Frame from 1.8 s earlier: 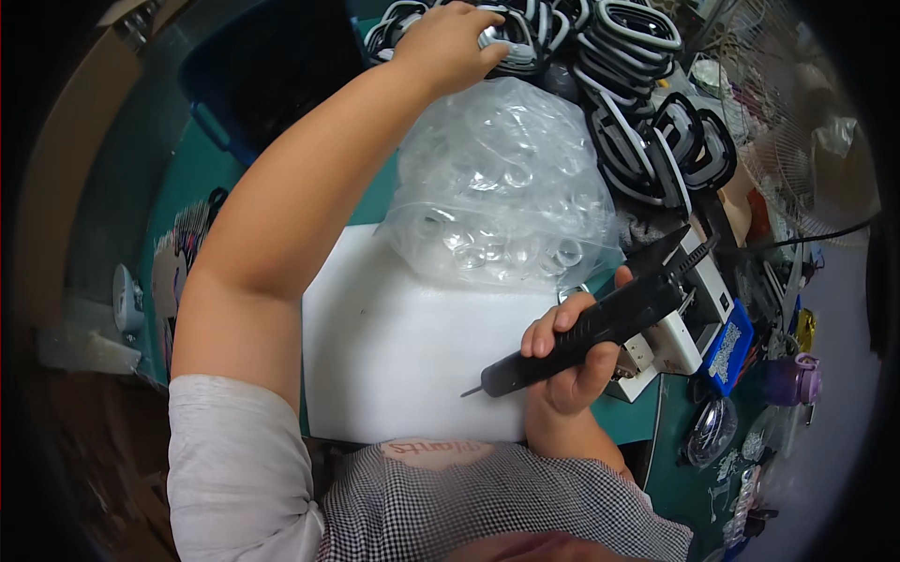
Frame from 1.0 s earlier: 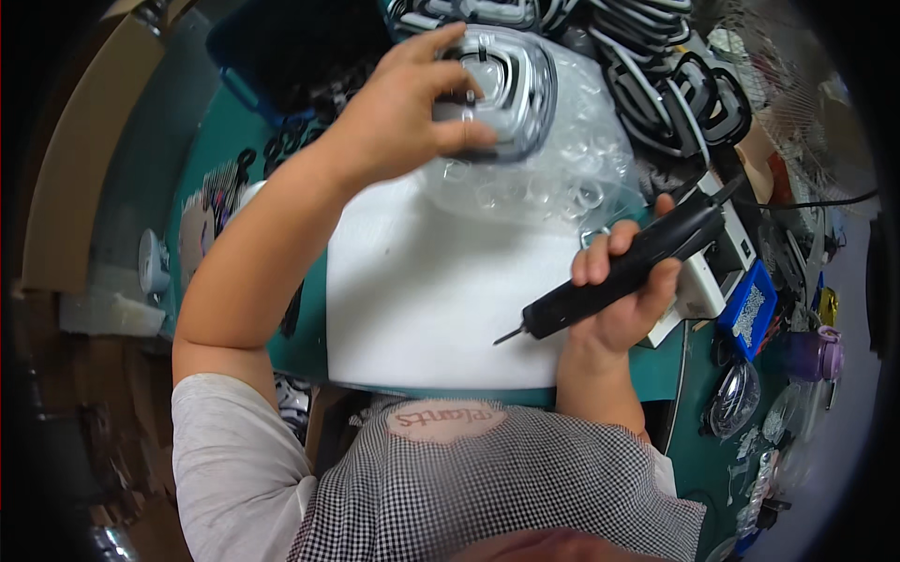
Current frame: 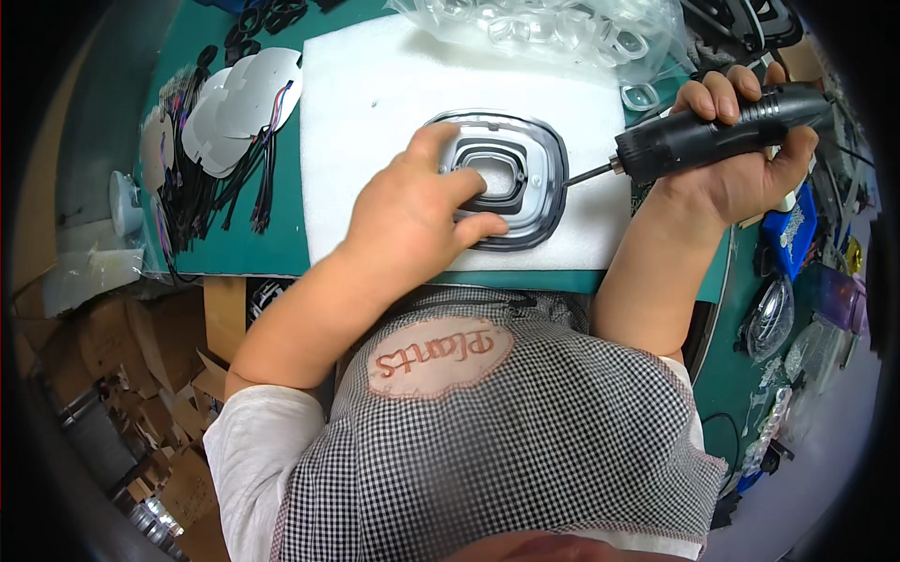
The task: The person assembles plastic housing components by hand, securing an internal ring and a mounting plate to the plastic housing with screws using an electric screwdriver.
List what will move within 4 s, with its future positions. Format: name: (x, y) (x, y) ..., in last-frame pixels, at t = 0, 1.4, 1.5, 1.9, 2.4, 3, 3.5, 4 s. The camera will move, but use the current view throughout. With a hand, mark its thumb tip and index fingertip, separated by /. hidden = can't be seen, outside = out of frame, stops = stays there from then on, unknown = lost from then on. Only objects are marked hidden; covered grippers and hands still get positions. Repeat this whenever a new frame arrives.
black electric screwdriver: (717, 132) (710, 124) (708, 122) (703, 122) (702, 126) (711, 128) (711, 117) (702, 120)
clear plastic lens: hidden (489, 157) (493, 165) (503, 173) (504, 176) (500, 175) stops
left hand: (490, 232)/(473, 191) (477, 142)/(465, 132) (479, 149)/(467, 144) (485, 155)/(478, 158) (492, 218)/(500, 179) (490, 221)/(502, 173) outside (350, 21)/(364, 30)
right hand: (812, 152)/(775, 75) (799, 135)/(762, 70) (799, 132)/(763, 71) (801, 129)/(759, 70) (799, 132)/(757, 72) (796, 144)/(759, 62) (795, 133)/(756, 48) (795, 133)/(757, 52)

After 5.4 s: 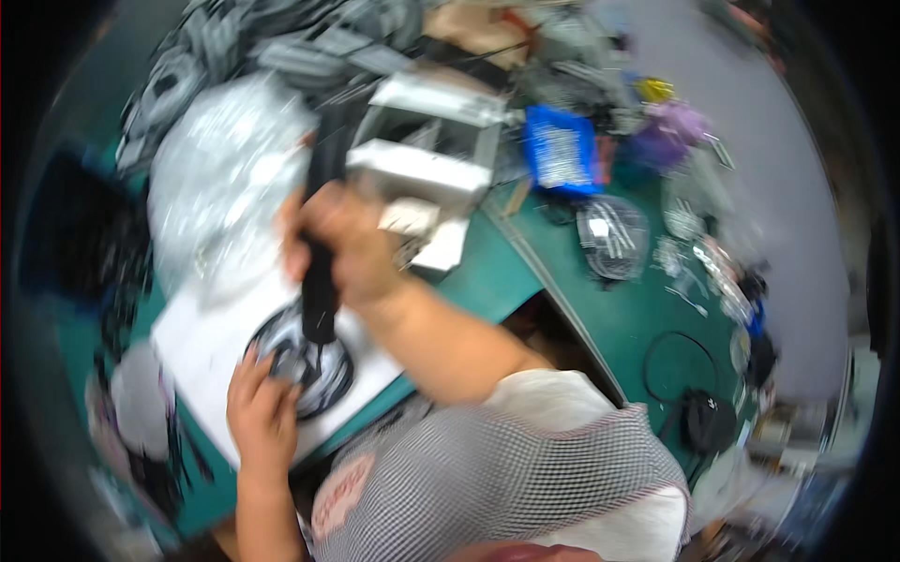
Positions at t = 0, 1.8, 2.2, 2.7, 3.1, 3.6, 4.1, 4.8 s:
black electric screwdriver: (323, 232) (293, 359) (294, 353) (303, 345) (440, 275) (514, 246) (530, 290) (505, 294)
metal mounting plate with wires: (151, 389) (151, 389) (151, 389) (150, 383) (150, 367) (111, 426) (159, 372) (177, 380)
left hand: (289, 394)/(283, 389) (304, 379)/(287, 353) (309, 381)/(288, 352) (153, 387)/(125, 388) (171, 387)/(132, 376) (132, 455)/(104, 414) (183, 392)/(144, 368) (194, 405)/(164, 386)
right hand: (315, 200)/(290, 204) (254, 356)/(265, 338) (255, 357)/(269, 324) (278, 376)/(270, 272) (502, 274)/(396, 137) (539, 274)/(574, 124) (552, 318)/(573, 191) (514, 316)/(537, 207)

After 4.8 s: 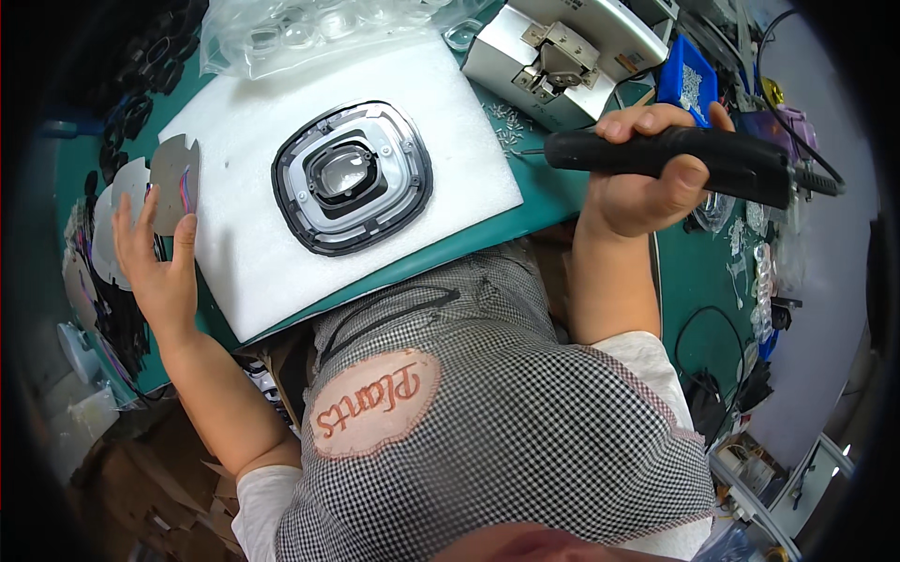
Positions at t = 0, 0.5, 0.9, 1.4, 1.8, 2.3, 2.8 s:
black electric screwdriver: (671, 156) (710, 190) (652, 196) (613, 145) (644, 164) (646, 142) (573, 106)
metal mounting plate with wires: (174, 185) (172, 189) (172, 189) (172, 189) (180, 173) (134, 180) (337, 182)
left hand: (186, 216)/(155, 188) (359, 240)/(361, 184) (400, 213)/(417, 222) (361, 242)/(351, 203) (211, 178)/(156, 173) (176, 197)/(120, 155) (348, 237)/(331, 128)
right hand: (703, 174)/(716, 97) (831, 325)/(842, 164) (810, 362)/(823, 115) (807, 222)/(708, 8) (803, 272)/(756, 32) (815, 271)/(784, 40) (810, 254)/outside

